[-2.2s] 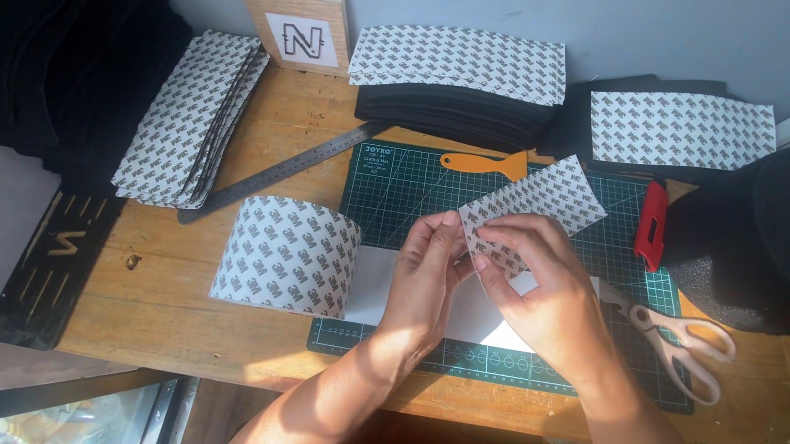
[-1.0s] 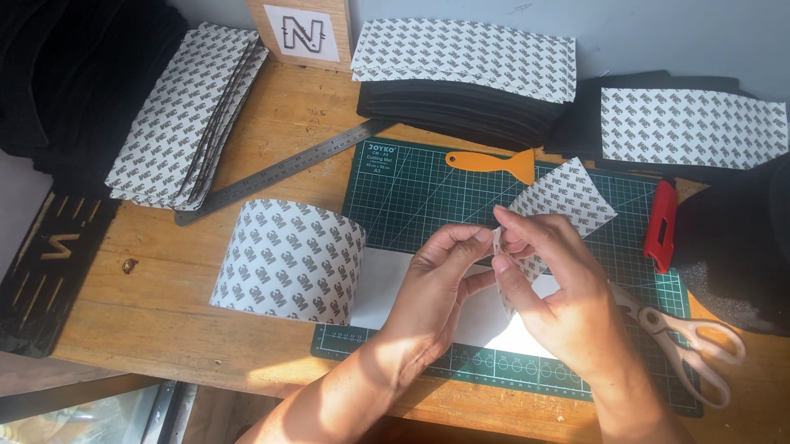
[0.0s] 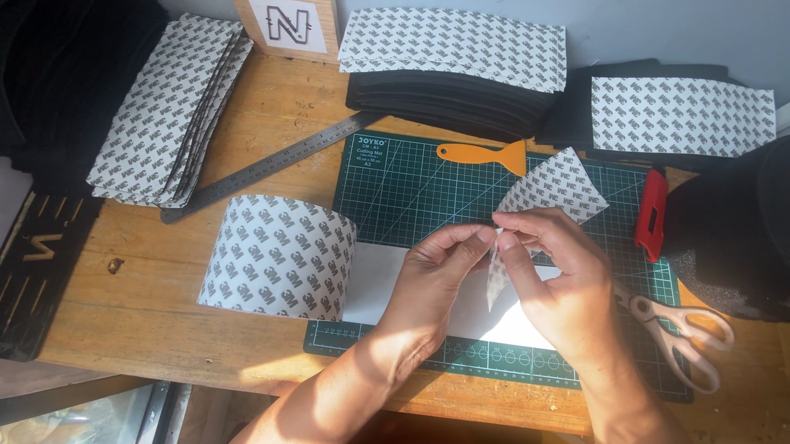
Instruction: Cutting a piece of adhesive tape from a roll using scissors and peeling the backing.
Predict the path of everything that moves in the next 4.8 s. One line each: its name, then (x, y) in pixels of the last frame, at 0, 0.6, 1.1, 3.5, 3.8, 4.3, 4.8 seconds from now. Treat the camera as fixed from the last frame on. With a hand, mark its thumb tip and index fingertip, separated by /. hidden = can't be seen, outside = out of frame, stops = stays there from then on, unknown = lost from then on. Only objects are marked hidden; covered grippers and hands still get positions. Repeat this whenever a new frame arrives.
cut piece of 3M adhesive tape: (548, 200) (547, 199) (536, 203) (494, 204) (496, 205) (500, 201) (501, 194)
tape backing paper sheet: hidden (551, 200) (549, 208) outside stops
left hand: (489, 239)/(492, 233) (487, 236)/(490, 233) (466, 224)/(473, 221) (403, 197)/(414, 191) (410, 197)/(420, 193) (422, 207)/(426, 206) (433, 220)/(434, 222)
right hand: (504, 239)/(497, 219) (510, 239)/(510, 215) (515, 236)/(514, 225) unknown

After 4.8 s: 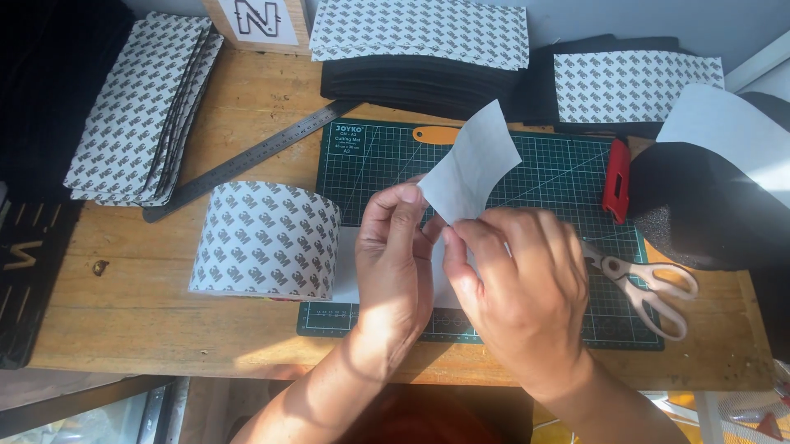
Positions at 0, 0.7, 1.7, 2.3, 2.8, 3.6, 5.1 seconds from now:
cut piece of 3M adhesive tape: (472, 166) (475, 174) (620, 139) (600, 166) (587, 209) (489, 261) (481, 277)
left hand: (411, 198)/(412, 199) (423, 204)/(426, 203) (466, 183)/(467, 158) (450, 203)/(445, 194) (424, 245)/(417, 236) (390, 291)/(380, 263) (369, 306)/(359, 288)
right hand: (454, 228)/(463, 231) (480, 221)/(488, 230) unknown

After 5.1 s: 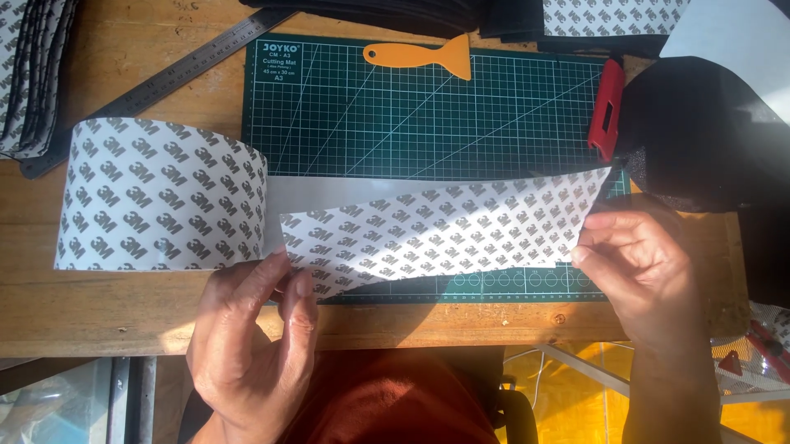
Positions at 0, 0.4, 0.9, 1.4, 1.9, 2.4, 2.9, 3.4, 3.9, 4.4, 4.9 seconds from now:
cut piece of 3M adhesive tape: (444, 232) (442, 220) (433, 222) stops
left hand: (301, 276)/(284, 256) (302, 281)/(290, 261) (298, 267)/(292, 251) (307, 267)/(298, 248) (313, 263)/(305, 243) (315, 265)/(303, 249) (315, 262)/(302, 244) (317, 263)/(304, 244) (317, 261)/(303, 243) (320, 254)/(310, 234) (319, 256)/(306, 237)
right hand: (576, 252)/(591, 224) (585, 246)/(581, 234) (565, 250)/(585, 240) (561, 253)/(585, 250) (562, 254)/(585, 254) (556, 255)/(580, 256) (555, 259)/(577, 260) (557, 262)/(574, 261) (556, 264)/(574, 263) stops

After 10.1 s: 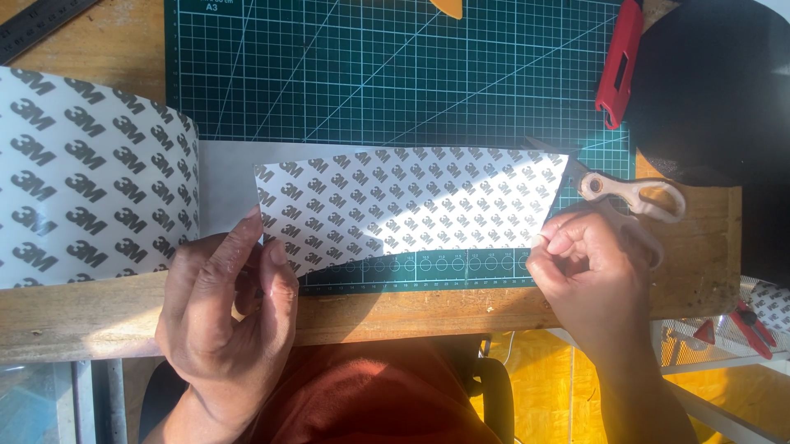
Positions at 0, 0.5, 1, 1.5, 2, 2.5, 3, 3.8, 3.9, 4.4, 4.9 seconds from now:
cut piece of 3M adhesive tape: (411, 202) (412, 202) (416, 200) (422, 200) (427, 199) stops
left hand: (272, 245)/(254, 220) (273, 245)/(253, 221) (273, 237)/(252, 215) (277, 236)/(252, 211) (274, 242)/(249, 213) (289, 248)/(249, 214) stops
right hand: (542, 249)/(555, 253) (544, 250)/(556, 259) (541, 252)/(556, 259) (546, 253)/(558, 258) (544, 252)/(557, 258) (544, 250)/(557, 254) (545, 249)/(556, 256) (541, 254)/(538, 252) stops

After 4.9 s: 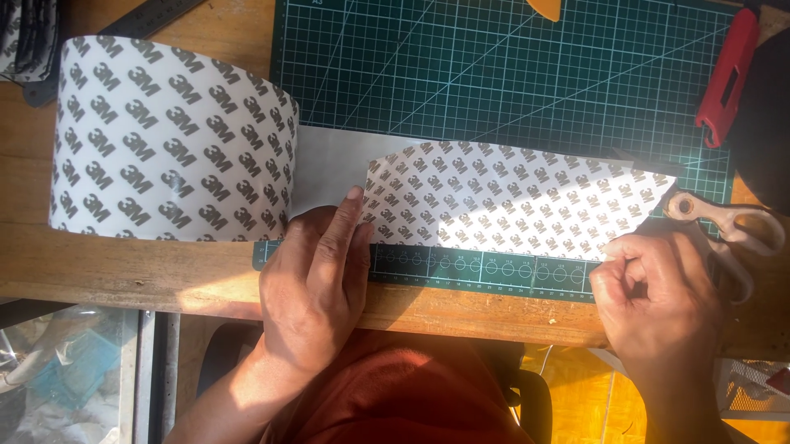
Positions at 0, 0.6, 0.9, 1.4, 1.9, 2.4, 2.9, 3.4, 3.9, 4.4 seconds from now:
right hand: (621, 266)/(611, 263) (622, 264)/(610, 259) (625, 262)/(610, 265) (628, 264)/(611, 263) (629, 264)/(613, 266) (629, 265)/(612, 266) (631, 265)/(614, 265) (630, 265)/(615, 262) (629, 263)/(615, 266) (623, 263)/(615, 242)

